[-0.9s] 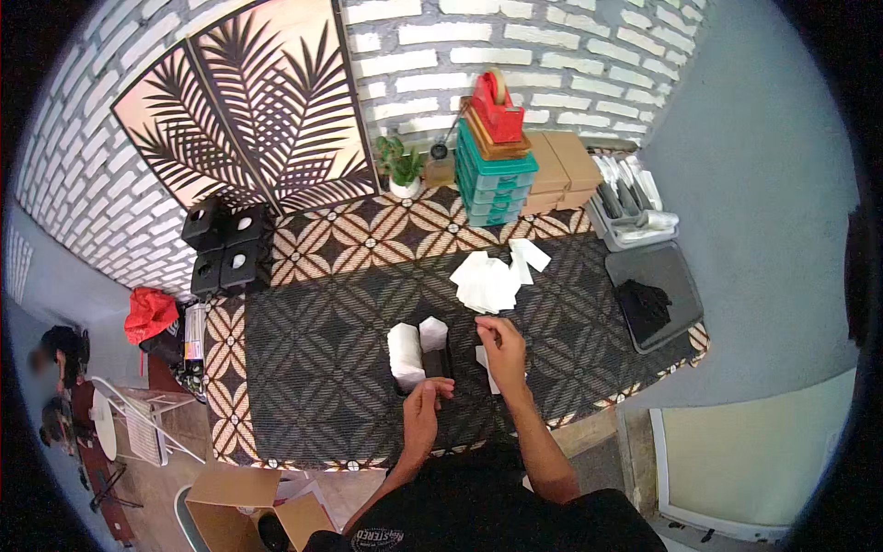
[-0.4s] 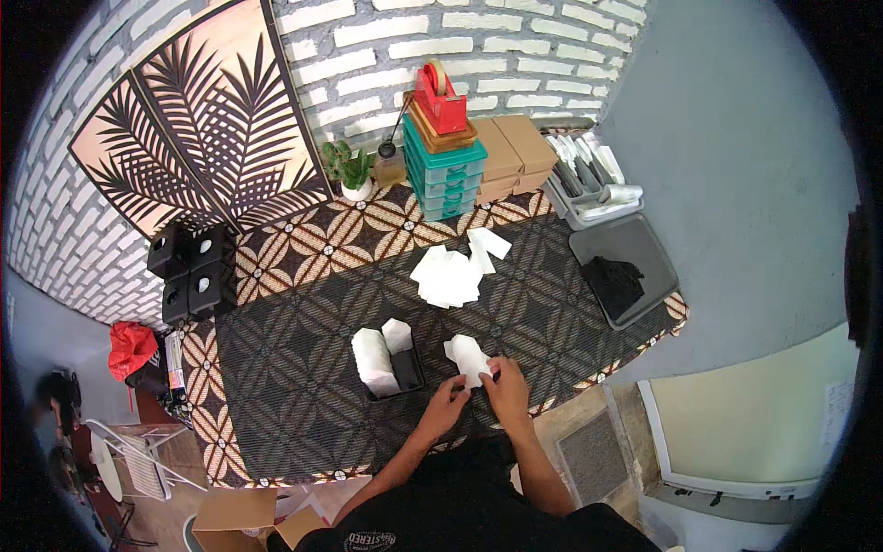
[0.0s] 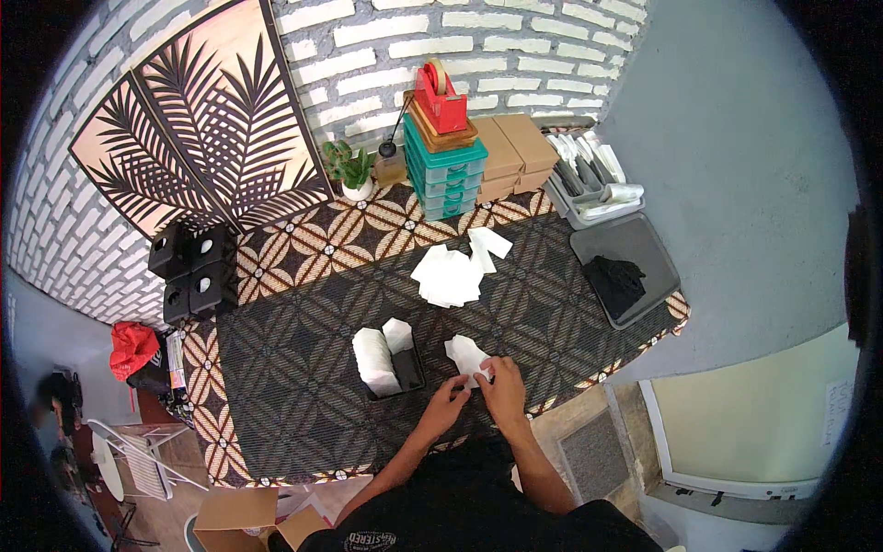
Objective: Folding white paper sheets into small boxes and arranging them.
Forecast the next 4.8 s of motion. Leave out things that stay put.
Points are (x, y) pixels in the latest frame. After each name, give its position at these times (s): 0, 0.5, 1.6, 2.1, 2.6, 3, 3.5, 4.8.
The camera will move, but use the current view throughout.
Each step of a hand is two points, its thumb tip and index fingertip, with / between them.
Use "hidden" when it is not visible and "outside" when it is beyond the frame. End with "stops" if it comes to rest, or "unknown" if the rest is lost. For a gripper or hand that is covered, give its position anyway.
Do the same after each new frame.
white paper sheet: (469, 359) (468, 358) (447, 358) (448, 372) (428, 340) (398, 334) stops
left hand: (469, 391)/(467, 379) (466, 389)/(457, 375) (434, 383)/(432, 388) (431, 389)/(428, 395) (413, 387)/(419, 387) (399, 390)/(411, 392) (399, 389)/(409, 389) (421, 393)/(428, 386)
right hand: (481, 376)/(489, 366) (482, 370)/(489, 366) (463, 354)/(454, 356) (454, 348)/(444, 345) (432, 346)/(440, 342) (407, 338)/(409, 327) (408, 337)/(411, 325) (411, 357)/(411, 350)

